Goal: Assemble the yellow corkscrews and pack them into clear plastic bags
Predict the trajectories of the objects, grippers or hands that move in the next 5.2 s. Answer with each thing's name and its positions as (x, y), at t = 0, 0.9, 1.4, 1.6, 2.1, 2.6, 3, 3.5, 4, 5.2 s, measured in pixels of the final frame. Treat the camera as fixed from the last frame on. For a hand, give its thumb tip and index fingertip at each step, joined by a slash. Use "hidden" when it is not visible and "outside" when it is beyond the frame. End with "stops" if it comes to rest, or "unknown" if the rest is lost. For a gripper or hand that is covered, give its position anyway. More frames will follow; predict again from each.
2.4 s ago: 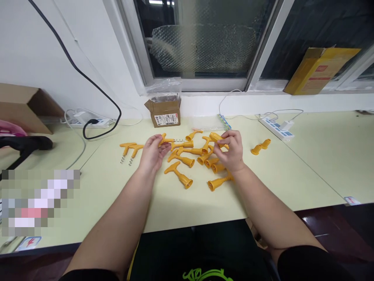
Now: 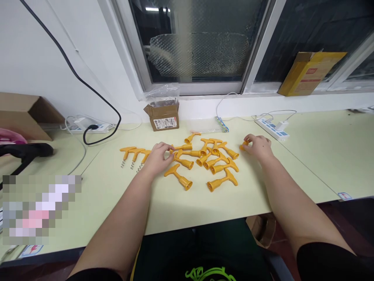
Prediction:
yellow T-handle corkscrew: (175, 148) (175, 148) (173, 148) (172, 147) (181, 146) (185, 148) (184, 147) (185, 148) (167, 143) (157, 156)
yellow corkscrew sleeve: (186, 148) (186, 148) (186, 148) (186, 149) (197, 145) (201, 148) (204, 149) (206, 150) (212, 147) (212, 146)
left hand: (172, 154)/(174, 150) (172, 154)/(176, 148) (171, 153)/(169, 145) (173, 153)/(167, 143) (184, 153)/(181, 146) (190, 152)/(185, 149) (189, 153)/(187, 151) (189, 152)/(188, 151) (171, 140)/(170, 147) (159, 159)/(154, 152)
right hand: (244, 145)/(245, 141) (238, 142)/(238, 140) (216, 145)/(215, 145) (207, 147)/(206, 146) (205, 146)/(202, 141) (207, 147)/(205, 146) (208, 149)/(206, 146) (204, 153)/(204, 147) (210, 149)/(210, 148) (211, 149)/(210, 145)

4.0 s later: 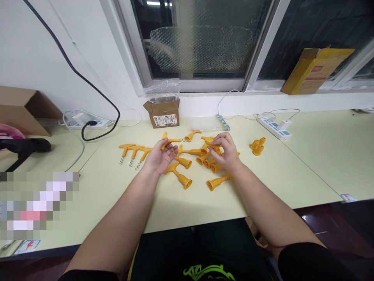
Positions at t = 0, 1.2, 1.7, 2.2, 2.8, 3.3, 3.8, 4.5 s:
yellow T-handle corkscrew: (167, 140) (156, 153) (156, 152) (156, 150) (156, 152) stops
yellow corkscrew sleeve: (213, 145) (213, 144) (227, 136) (244, 142) (246, 144) (249, 148) stops
yellow T-handle corkscrew: (173, 157) (173, 157) (173, 157) (173, 157) (173, 156) (181, 145) (185, 151) (184, 150)
yellow corkscrew sleeve: (186, 163) (186, 163) (186, 163) (186, 163) (186, 163) (199, 150) stops
left hand: (170, 137)/(170, 144) (159, 157)/(154, 150) (154, 151)/(151, 147) (156, 148)/(157, 146) (171, 159)/(172, 154) (183, 148)/(177, 140) (191, 150)/(187, 153) (190, 150)/(189, 148)
right hand: (211, 148)/(210, 146) (211, 147)/(211, 143) (224, 139)/(229, 136) (244, 143)/(247, 139) (238, 139)/(240, 136) (211, 145)/(207, 141) (204, 149)/(204, 150) unknown

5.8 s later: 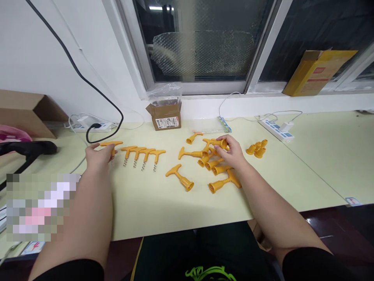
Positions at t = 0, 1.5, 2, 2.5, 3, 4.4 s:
yellow T-handle corkscrew: (147, 155) (147, 155) (147, 155) (147, 155) (150, 147) (150, 148)
yellow T-handle corkscrew: (112, 145) hidden (116, 155) (118, 151) (119, 148) (121, 149)
yellow corkscrew sleeve: (222, 144) (251, 146) hidden hidden hidden hidden
yellow T-handle corkscrew: (224, 146) (224, 146) (222, 147) (232, 140) (233, 135) (184, 156)
yellow corkscrew sleeve: (235, 155) (235, 155) hidden hidden hidden (201, 155)
yellow T-handle corkscrew: (137, 153) (137, 153) (137, 153) (138, 147) (142, 146) (141, 146)
right hand: (215, 146)/(216, 142) (246, 147)/(251, 143) (225, 150)/(225, 146) (233, 146)/(235, 143) (233, 140)/(233, 138) (205, 160)/(203, 155)

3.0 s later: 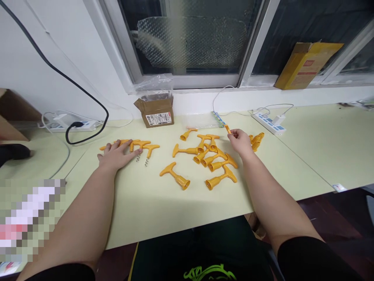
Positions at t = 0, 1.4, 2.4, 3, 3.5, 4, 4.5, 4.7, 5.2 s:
yellow T-handle corkscrew: (228, 130) (179, 154) (176, 152) (158, 142) (160, 142) (161, 143) (158, 141) (154, 142) (119, 141)
yellow corkscrew sleeve: hidden (196, 152) (195, 151) (244, 133) (242, 136) (242, 136) (258, 133) (251, 138) hidden
left hand: (141, 152)/(131, 141) (184, 148)/(181, 151) (177, 144)/(176, 155) (164, 142)/(158, 145) (165, 142)/(158, 145) (167, 143)/(158, 146) (164, 141)/(156, 143) (160, 143)/(155, 142) (129, 146)/(118, 140)
right hand: (228, 135)/(229, 133) (202, 156)/(198, 152) (202, 156)/(202, 158) (242, 134)/(244, 131) (241, 139)/(244, 135) (242, 139)/(244, 135) (252, 135)/(255, 132) (248, 144)/(253, 140) (237, 134)/(240, 132)

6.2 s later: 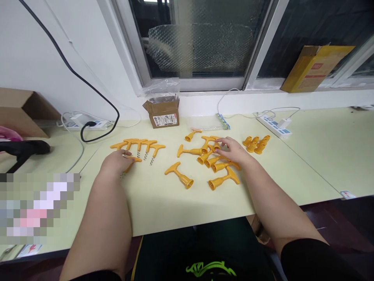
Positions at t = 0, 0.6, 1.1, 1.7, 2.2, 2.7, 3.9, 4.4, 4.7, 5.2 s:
yellow T-handle corkscrew: (216, 139) (216, 138) (191, 149) (186, 154) (176, 149) (176, 149) (143, 164) stops
yellow corkscrew sleeve: (217, 148) (217, 148) (207, 151) (207, 155) (239, 140) (246, 145) hidden hidden hidden hidden
left hand: (136, 161)/(130, 157) (162, 150)/(163, 147) (200, 151)/(198, 149) (192, 150)/(189, 150) (181, 143)/(174, 144) (179, 142)/(172, 142) (145, 162)/(141, 155) (146, 162)/(140, 156) (138, 156)/(134, 153) (175, 173)/(181, 168)
right hand: (216, 150)/(215, 143) (215, 145)/(217, 143) (209, 148)/(211, 150) (203, 157)/(201, 154) (237, 139)/(237, 134) (245, 141)/(247, 140) (222, 145)/(222, 143) (217, 151)/(217, 148) (212, 155)/(208, 153) (203, 161)/(201, 157)

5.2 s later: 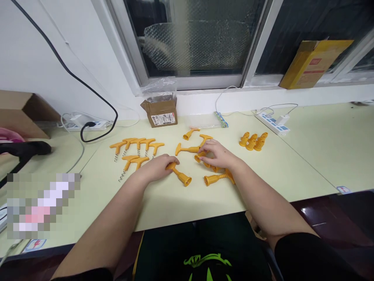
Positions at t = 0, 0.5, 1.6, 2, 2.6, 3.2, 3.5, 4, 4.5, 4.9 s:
yellow T-handle corkscrew: (172, 166) (181, 142) (155, 140) (147, 163) (148, 167) (149, 167) (149, 167) (149, 167) (155, 164) (154, 158)
yellow corkscrew sleeve: (185, 180) (202, 147) (229, 138) (236, 142) (236, 142) (235, 142) (235, 142) (238, 141) stops
left hand: (173, 171)/(179, 166) (183, 144)/(187, 138) (161, 137)/(157, 136) (153, 163)/(146, 160) (152, 168)/(146, 164) (155, 157)/(157, 154) (160, 152)/(160, 148) (139, 148)/(139, 146) (158, 179)/(163, 176) (156, 169)/(161, 166)
right hand: (200, 159)/(199, 155) (210, 140)/(202, 139) (223, 140)/(222, 135) (235, 138)/(237, 135) (235, 139)/(237, 138) (234, 139)/(236, 137) (234, 139)/(235, 137) (238, 140)/(240, 138) (235, 138)/(238, 134) (234, 137)/(237, 134)

